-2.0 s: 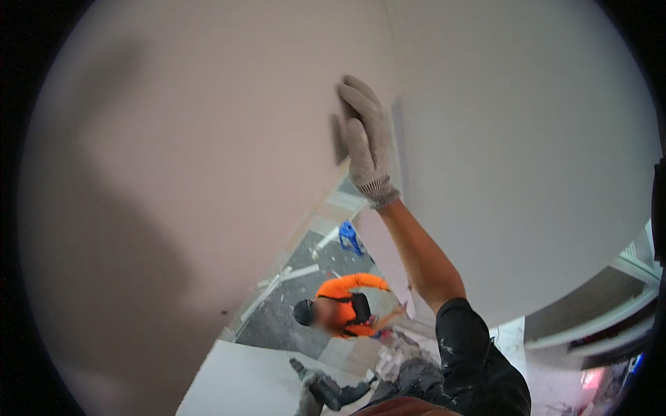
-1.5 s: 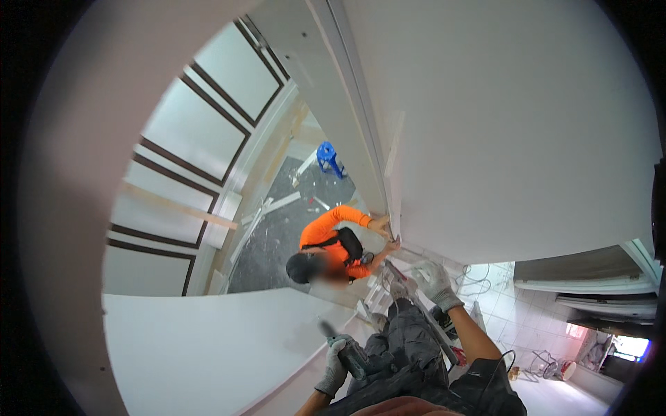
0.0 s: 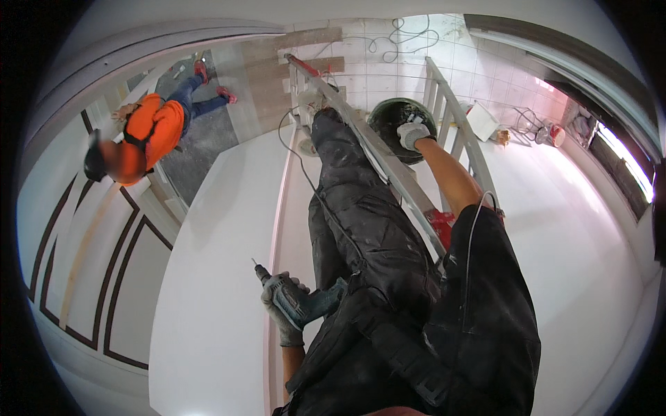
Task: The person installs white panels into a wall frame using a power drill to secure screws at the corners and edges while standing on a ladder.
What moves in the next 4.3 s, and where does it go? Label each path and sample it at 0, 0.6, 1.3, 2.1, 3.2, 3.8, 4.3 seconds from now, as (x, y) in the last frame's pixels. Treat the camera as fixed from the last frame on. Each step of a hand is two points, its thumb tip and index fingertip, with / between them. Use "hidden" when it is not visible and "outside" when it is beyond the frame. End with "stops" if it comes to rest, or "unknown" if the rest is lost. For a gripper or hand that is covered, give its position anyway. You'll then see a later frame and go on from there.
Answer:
teal corded power drill: (295, 301) (286, 291) (284, 279) (281, 275) (279, 271) stops
left hand: (263, 290)/(286, 274) (262, 281)/(287, 267) (261, 271)/(285, 255) (259, 265)/(282, 251) (255, 261)/(279, 246) stops
right hand: (404, 137)/(403, 134) (393, 129)/(396, 130) (394, 130)/(396, 132) (397, 135)/(399, 133) (392, 133)/(393, 135) (399, 137)/(397, 138) (399, 134)/(397, 133)

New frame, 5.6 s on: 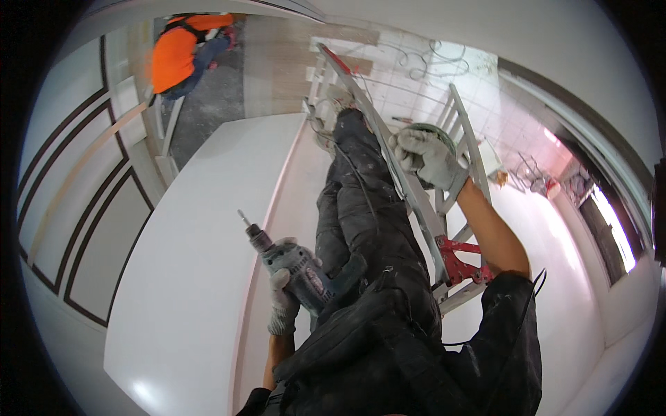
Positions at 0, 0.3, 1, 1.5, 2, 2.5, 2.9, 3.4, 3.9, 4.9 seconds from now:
teal corded power drill: (302, 275) (288, 307) (353, 309) (359, 318) (381, 317) (395, 310) (389, 314) (387, 311) (366, 317) (290, 408)
small black screw: hidden hidden hidden hidden (360, 348) (340, 314) (334, 305) (328, 303) (308, 319) outside
left hand: (287, 271)/(293, 240) (303, 317)/(289, 277) (375, 314)/(358, 299) (382, 321)/(360, 307) (402, 320)/(373, 311) (386, 322)/(376, 296) (377, 314)/(374, 289) (363, 314)/(366, 292) (336, 326)/(344, 308) outside
right hand: (403, 137)/(394, 142) (290, 264)/(290, 248) (320, 332)/(321, 323) (347, 336)/(343, 326) (380, 353)/(371, 342) (374, 328)/(364, 323) (375, 326)/(368, 323) (371, 322)/(365, 321) (365, 323)/(346, 319) (285, 355)/(273, 397)

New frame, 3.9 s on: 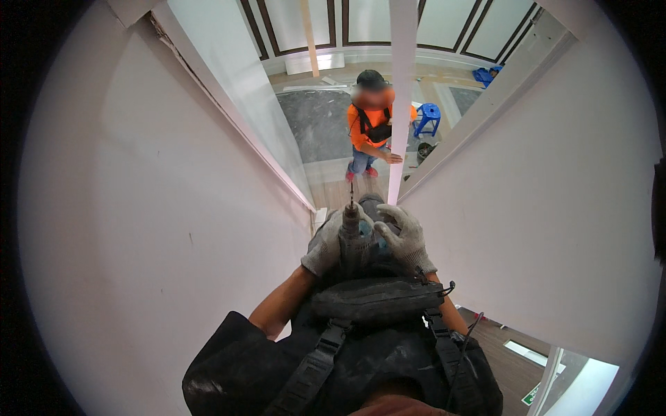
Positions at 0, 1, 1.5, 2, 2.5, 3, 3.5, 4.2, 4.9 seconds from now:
teal corded power drill: (354, 239) (382, 143) (423, 116) (430, 119) (472, 119) (603, 142) (618, 102) (603, 70) (602, 64)
small black screw: (352, 187) (373, 22) (419, 21) (440, 12) outside hidden hidden hidden hidden
left hand: (343, 213)/(357, 218) (377, 101)/(392, 99) (411, 63)/(428, 71) (423, 71)/(439, 80) (466, 54)/(473, 68) (484, 22)/(485, 18) (522, 10)/(524, 3) outside (524, 2)/outside
right hand: (378, 228)/(382, 211) (372, 159)/(407, 137) (403, 127)/(448, 109) (407, 133)/(451, 119) (441, 134)/(487, 124) (568, 155)/(587, 149) (616, 116)/(610, 115) (601, 78)/(598, 83) (603, 72)/(598, 78)

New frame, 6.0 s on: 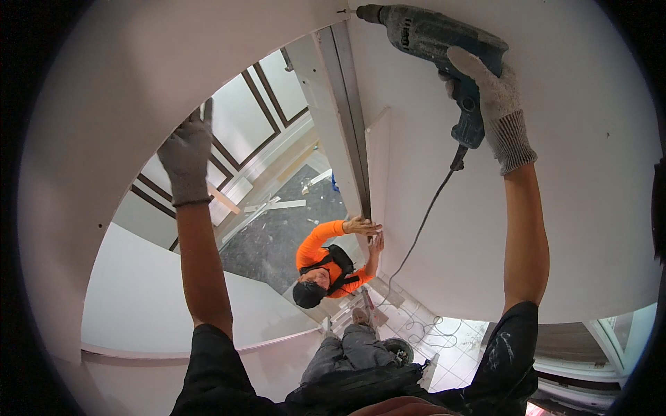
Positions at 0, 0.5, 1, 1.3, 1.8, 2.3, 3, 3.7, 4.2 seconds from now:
teal corded power drill: (442, 40) (439, 38) (436, 38) (434, 39) (433, 38) (428, 40) (426, 40) (426, 45) (428, 46)
left hand: (167, 113)/(179, 97) (189, 83)/(178, 73) (199, 81)/(183, 81) (200, 79)/(187, 76) (204, 82)/(187, 84) (166, 99)/(173, 80) (166, 105)/(173, 85) stops
right hand: (456, 57)/(451, 60) (449, 58)/(447, 64) (455, 56)/(447, 62) (450, 59)/(441, 66) (448, 58)/(442, 65) (436, 64)/(437, 68) (430, 56)/(436, 58) (426, 57)/(432, 61) (428, 65)/(436, 65)

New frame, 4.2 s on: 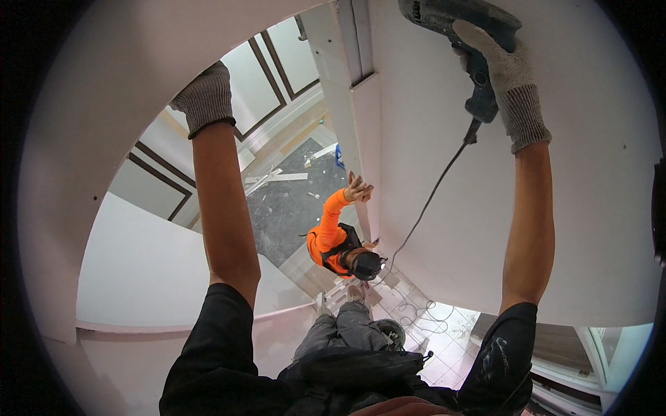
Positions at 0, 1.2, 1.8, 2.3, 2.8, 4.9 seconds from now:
teal corded power drill: (458, 17) (451, 25) (466, 139) (357, 302) (334, 320) (591, 132)
small black screw: hidden hidden hidden (192, 288) (172, 351) hidden
left hand: (161, 72)/(170, 51) (171, 72)/(182, 51) (230, 202)/(237, 196) (192, 297)/(198, 287) (177, 357)/(180, 350) (113, 171)/(128, 141)
right hand: (458, 36)/(464, 39) (443, 48)/(454, 49) (481, 176)/(475, 159) (375, 349)/(377, 295) (348, 362)/(354, 317) (607, 218)/(575, 142)

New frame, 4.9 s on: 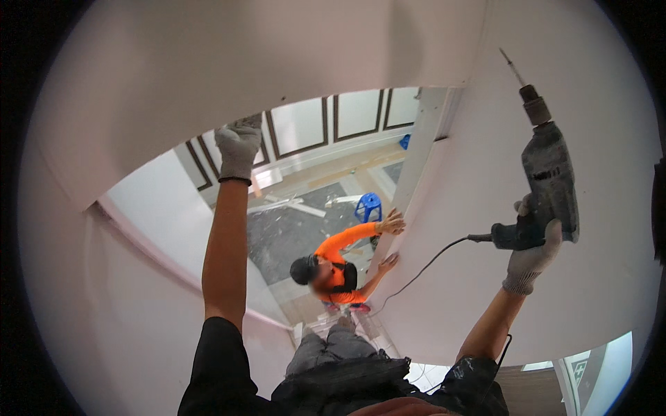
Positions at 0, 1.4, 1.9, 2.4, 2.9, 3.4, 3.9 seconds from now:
teal corded power drill: (549, 179) outside outside (531, 8) (528, 10) stops
left hand: (215, 112)/(238, 99) (234, 121)/(224, 114) stops
right hand: (556, 220)/(544, 190) outside/(529, 9) outside outside outside stops

